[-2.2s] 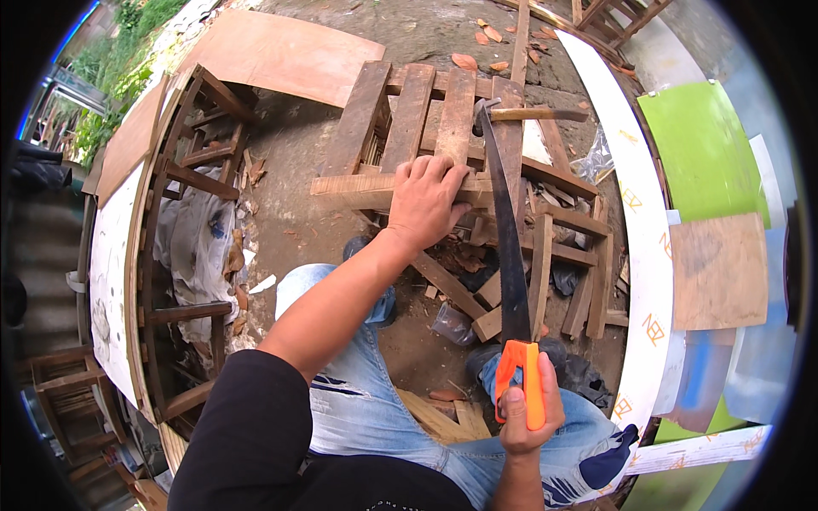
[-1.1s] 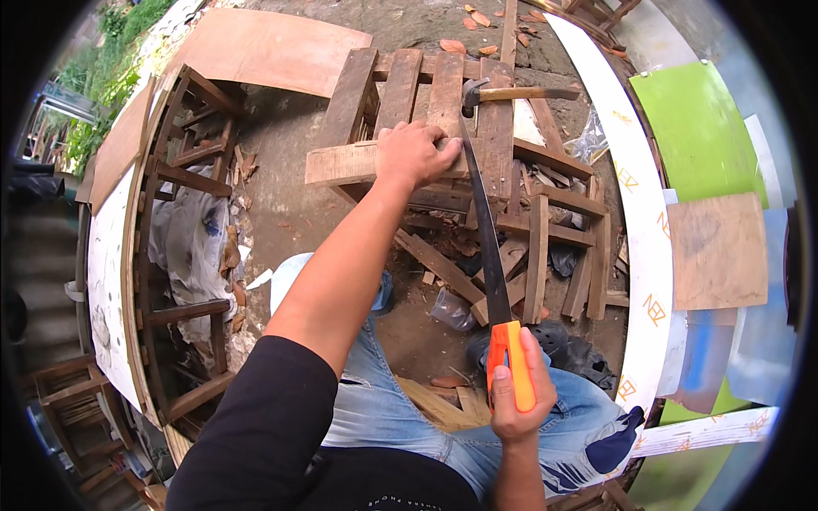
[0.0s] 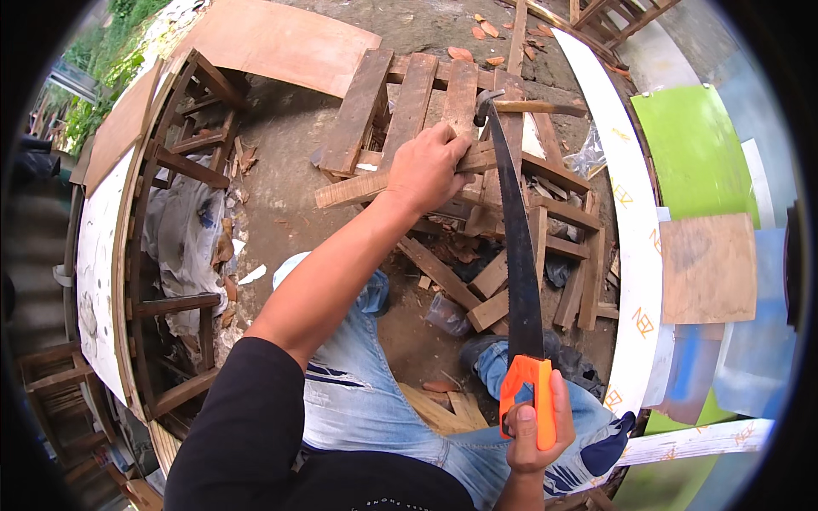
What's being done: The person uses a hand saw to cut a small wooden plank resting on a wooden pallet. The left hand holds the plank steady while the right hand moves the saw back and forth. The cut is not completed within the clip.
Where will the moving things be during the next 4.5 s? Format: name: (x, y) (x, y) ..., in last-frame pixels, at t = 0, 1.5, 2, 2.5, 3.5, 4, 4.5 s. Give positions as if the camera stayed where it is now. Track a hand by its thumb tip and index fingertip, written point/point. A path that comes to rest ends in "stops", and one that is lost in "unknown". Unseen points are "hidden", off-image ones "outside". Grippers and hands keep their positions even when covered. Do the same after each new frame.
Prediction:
hand saw with orange handle: (523, 287) (506, 306) (509, 308) (514, 306) (509, 257) (507, 262) (504, 262)
small light wooden plank: (404, 176) (396, 160) stops
left hand: (466, 182)/(464, 148) (466, 147)/(448, 147) (465, 145)/(446, 148) (462, 138)/(443, 149) stops
right hand: (522, 408)/(546, 373) (507, 402)/(536, 364) (507, 406)/(534, 370) (520, 403)/(545, 367) (515, 353)/(542, 316) (513, 360)/(540, 322) (510, 363)/(536, 327)

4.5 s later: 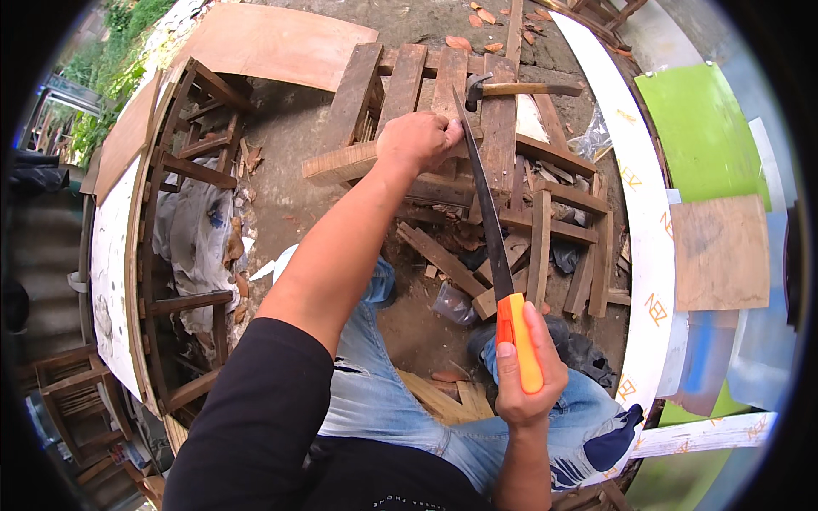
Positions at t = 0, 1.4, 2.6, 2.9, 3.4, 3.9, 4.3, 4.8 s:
hand saw with orange handle: (495, 245) (496, 236) (500, 251) (494, 220) (505, 252) (511, 283) (498, 229) (488, 189)
right hand: (503, 349)/(530, 312) (509, 341)/(532, 301) (510, 358)/(534, 321) (507, 317)/(530, 278) (517, 351)/(539, 312) (523, 386)/(545, 347) (514, 331)/(537, 291) (501, 287)/(523, 245)

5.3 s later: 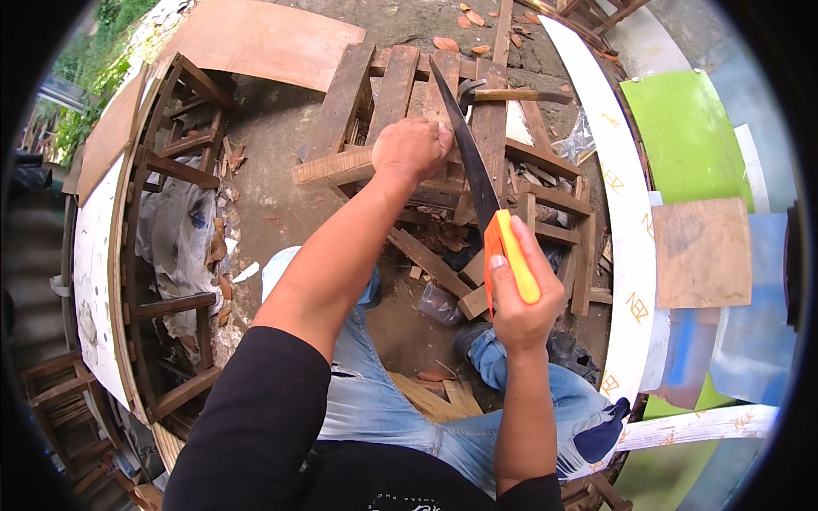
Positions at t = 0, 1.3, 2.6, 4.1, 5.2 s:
hand saw with orange handle: (478, 181) (485, 205) (537, 247) (485, 250) (488, 254)
small light wooden plank: (376, 160) (376, 159) (382, 142) (378, 152) (374, 151)
left hand: (446, 126)/(428, 139) (443, 123)/(426, 138) (433, 100)/(421, 111) (442, 126)/(424, 131) (437, 125)/(422, 127)
right hand: (498, 272)/(518, 231) (504, 308)/(522, 270) (529, 372)/(563, 332) (494, 344)/(518, 306) (502, 354)/(522, 315)

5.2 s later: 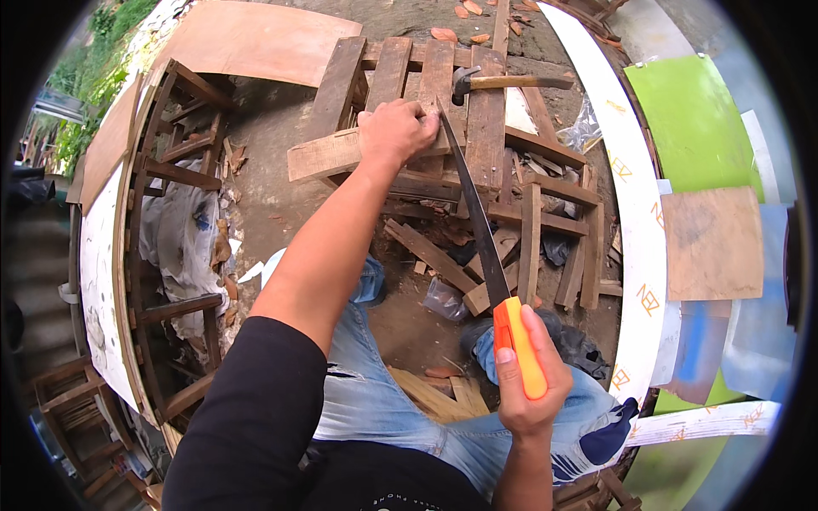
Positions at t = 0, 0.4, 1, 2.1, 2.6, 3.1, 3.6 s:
hand saw with orange handle: (487, 250) (482, 261) (483, 209) (495, 247) (468, 189) (499, 297) (471, 195)
right hand: (502, 355)/(524, 314) (494, 362)/(517, 322) (495, 306)/(520, 265) (499, 355)/(527, 316) (482, 269)/(501, 228) (505, 409)/(531, 372) (488, 280)/(510, 239)

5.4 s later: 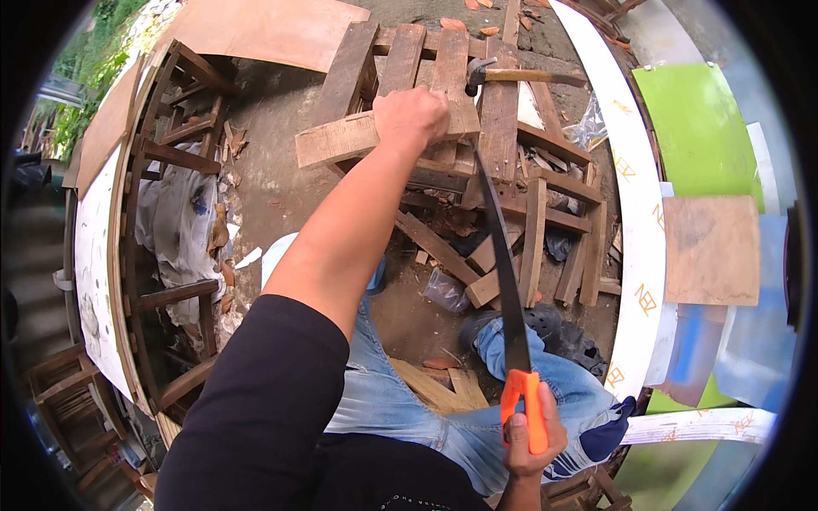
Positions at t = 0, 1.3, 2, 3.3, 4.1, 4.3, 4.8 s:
hand saw with orange handle: (511, 304) (487, 184) (495, 214) (495, 226) (491, 211) (488, 185) (495, 224)
left hand: (433, 93)/(421, 107) (437, 89)/(425, 114) (434, 88)/(425, 111) (441, 86)/(429, 92) (444, 97)/(430, 105) stops
right hand: (515, 408)/(542, 370) (503, 272)/(523, 231) (516, 313)/(538, 274) (521, 332)/(540, 293) (505, 309)/(528, 268) (508, 271)/(528, 230) (507, 327)/(530, 288)

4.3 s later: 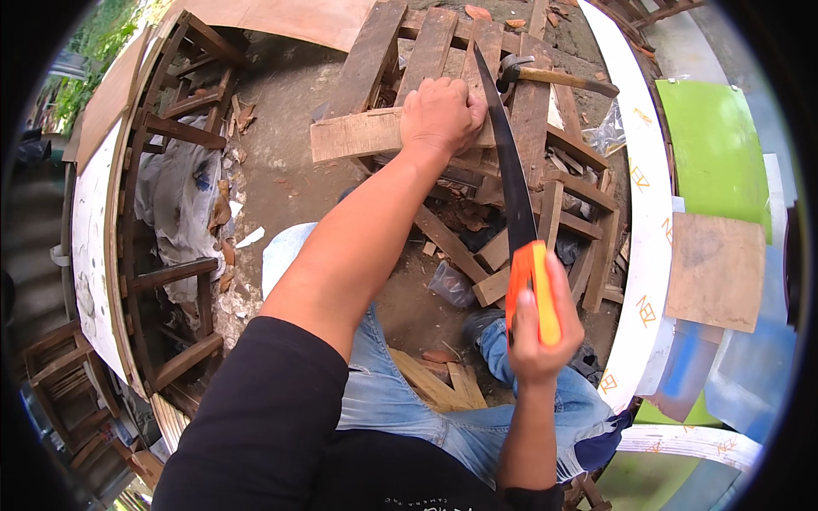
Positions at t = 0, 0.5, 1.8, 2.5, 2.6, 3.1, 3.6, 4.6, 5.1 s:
hand saw with orange handle: (516, 199) (518, 238) (513, 217) (508, 171) (504, 132) (514, 191) (545, 259) (521, 271) (525, 277)
right hand: (528, 291)/(552, 251) (520, 345)/(546, 308) (517, 316)/(544, 277) (518, 262)/(540, 223) (513, 208)/(532, 171) (525, 284)/(546, 245) (533, 375)/(562, 339) (523, 380)/(552, 344) (524, 387)/(555, 352)

